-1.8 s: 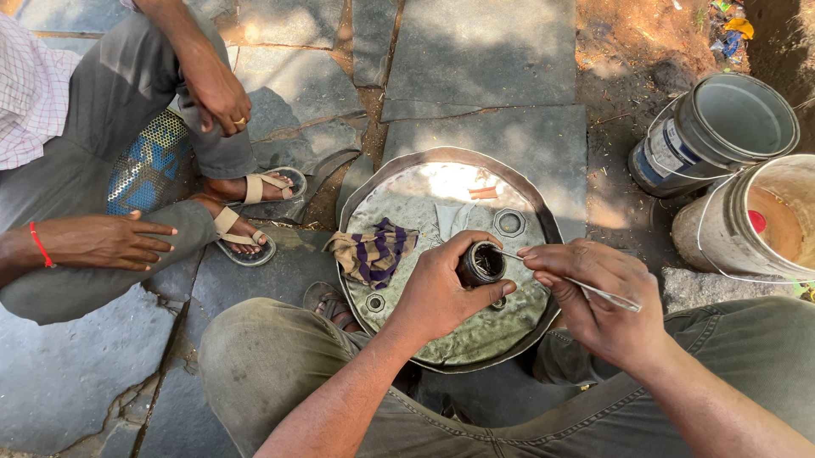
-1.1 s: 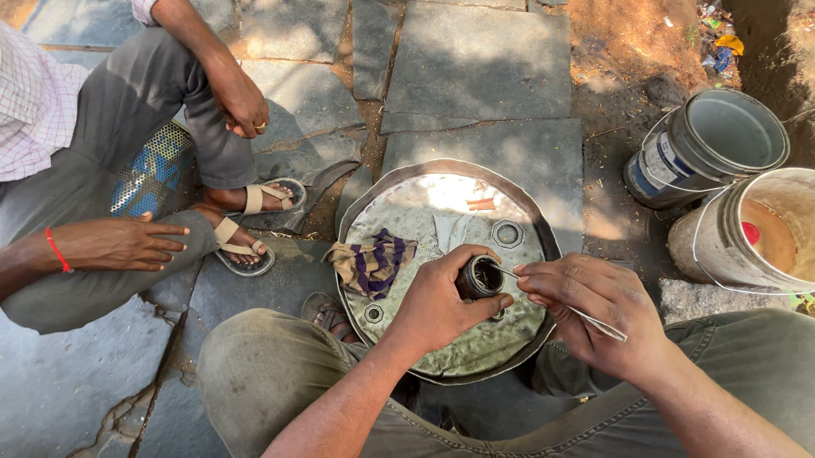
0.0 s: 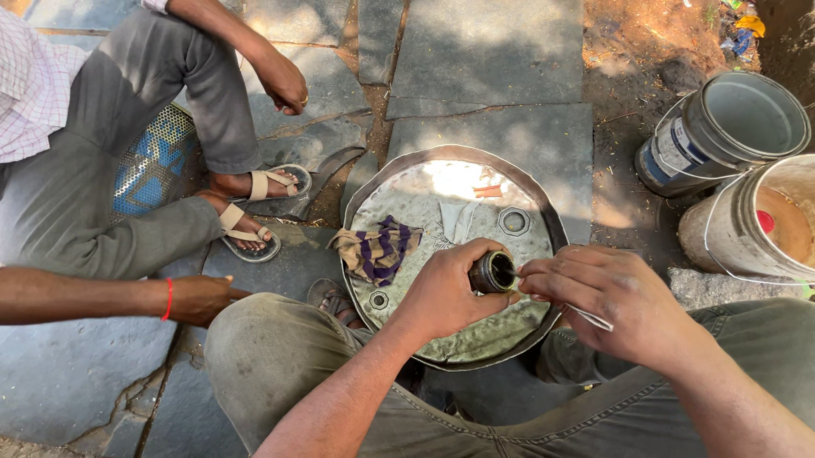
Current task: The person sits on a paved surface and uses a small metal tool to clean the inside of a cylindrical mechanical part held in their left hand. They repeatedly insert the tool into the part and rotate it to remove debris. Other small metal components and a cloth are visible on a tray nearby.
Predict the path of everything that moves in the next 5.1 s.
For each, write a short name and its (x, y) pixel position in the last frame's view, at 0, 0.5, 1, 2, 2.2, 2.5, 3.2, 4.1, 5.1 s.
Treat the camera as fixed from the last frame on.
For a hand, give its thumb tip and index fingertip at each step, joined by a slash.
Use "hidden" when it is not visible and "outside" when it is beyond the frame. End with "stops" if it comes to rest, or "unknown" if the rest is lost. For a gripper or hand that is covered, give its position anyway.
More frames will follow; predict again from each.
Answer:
dark cylindrical metal part: (492, 272) (488, 269) (484, 264) (485, 252) (480, 254) (478, 256) (480, 260) stops
thin silver metal tool: (558, 300) (561, 299) (549, 309) (562, 280) (555, 284) (568, 281) (557, 290) (561, 291) (546, 300)
left hand: (515, 302)/(505, 260) (517, 296)/(505, 253) (515, 288)/(503, 247) (497, 280)/(499, 235) (497, 283)/(501, 235) (504, 281)/(493, 236) (506, 280)/(494, 241) (505, 278)/(495, 239) (499, 283)/(503, 246)
right hand: (565, 311)/(529, 280) (553, 299)/(532, 275) (536, 307)/(519, 282) (537, 281)/(533, 262) (529, 288)/(525, 270) (540, 279)/(537, 262) (531, 291)/(526, 271) (535, 288)/(528, 271) (522, 295)/(515, 277)

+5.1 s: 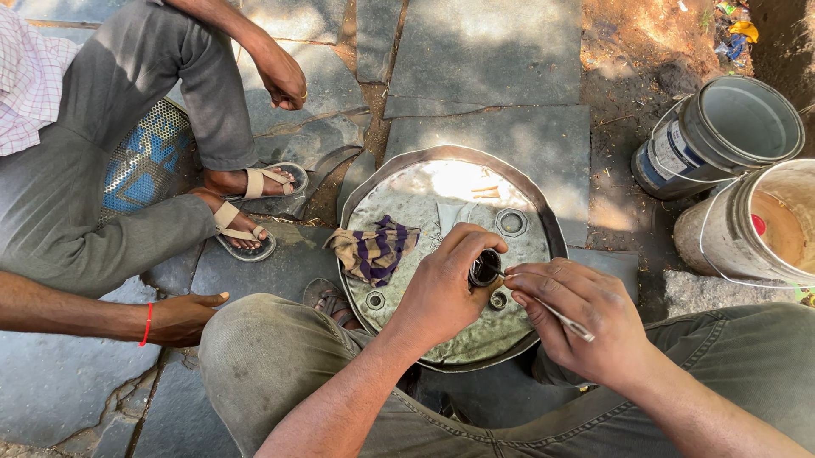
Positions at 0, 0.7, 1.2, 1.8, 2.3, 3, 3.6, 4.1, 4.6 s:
dark cylindrical metal part: (483, 267) (481, 266) (481, 265) (483, 267) (482, 267) (478, 269) (474, 252) stops
thin silver metal tool: (544, 304) (557, 301) (556, 294) (545, 297) (553, 315) (563, 315) (542, 265) (534, 263) (542, 273)
left hand: (497, 286)/(501, 249) (503, 286)/(497, 242) (504, 284)/(498, 240) (503, 285)/(500, 243) (500, 288)/(499, 245) (506, 287)/(498, 248) (502, 274)/(490, 236) stops
right hand: (520, 299)/(513, 280) (532, 295)/(527, 276) (532, 291)/(526, 276) (521, 294)/(517, 276) (525, 307)/(517, 291) (531, 303)/(527, 289) (520, 267)/(514, 253) (510, 266)/(505, 250) (520, 272)/(517, 258)

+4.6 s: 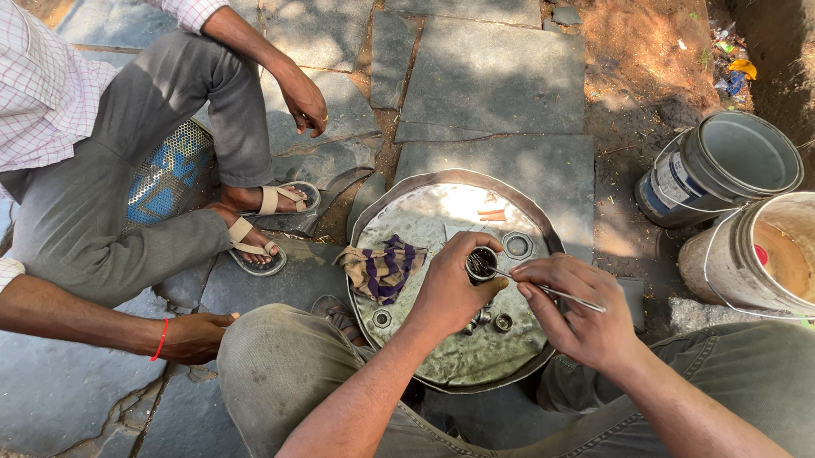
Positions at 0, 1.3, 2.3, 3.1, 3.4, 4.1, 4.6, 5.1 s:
dark cylindrical metal part: (480, 265) (486, 275) stops
thin silver metal tool: (545, 289) (550, 293) (542, 303) (541, 315) (546, 301) (549, 326) (553, 309) (553, 300)
right hand: (523, 288)/(521, 274) (531, 291)/(528, 278) (522, 299)/(522, 286) (520, 304)/(516, 288) (521, 299)/(518, 284) (522, 319)/(520, 305) (533, 305)/(527, 288) (531, 297)/(530, 283)

